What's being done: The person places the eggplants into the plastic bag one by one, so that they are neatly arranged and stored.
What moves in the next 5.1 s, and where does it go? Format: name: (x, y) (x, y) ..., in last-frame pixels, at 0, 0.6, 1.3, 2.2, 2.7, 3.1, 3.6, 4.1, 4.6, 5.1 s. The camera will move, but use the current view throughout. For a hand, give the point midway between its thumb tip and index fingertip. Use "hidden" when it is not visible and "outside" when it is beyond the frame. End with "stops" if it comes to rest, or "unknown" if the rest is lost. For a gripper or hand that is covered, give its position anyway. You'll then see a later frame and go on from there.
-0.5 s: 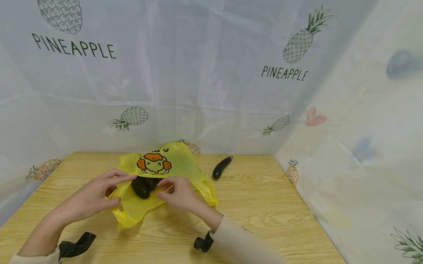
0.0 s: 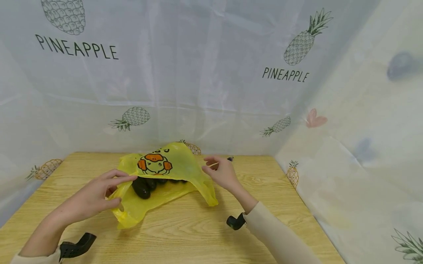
dark purple eggplant: (222, 168) (221, 168) (222, 168) (222, 168) (221, 168) (222, 167) (217, 167) (205, 181) (186, 197) (167, 200)
right hand: (202, 165) (219, 168) (221, 170) (226, 173) (226, 174) (227, 172) (224, 175) (215, 191) (198, 208) (177, 210)

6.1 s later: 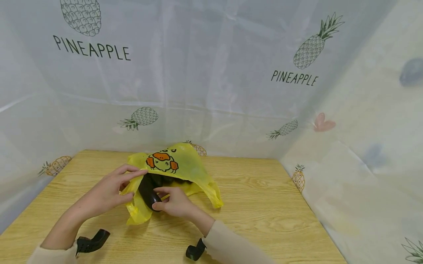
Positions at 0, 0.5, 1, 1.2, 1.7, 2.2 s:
dark purple eggplant: (149, 194) (144, 194) (144, 195) (144, 196) (142, 194) (140, 193)
right hand: (150, 201) (144, 201) (142, 203) (143, 205) (142, 203) (139, 199)

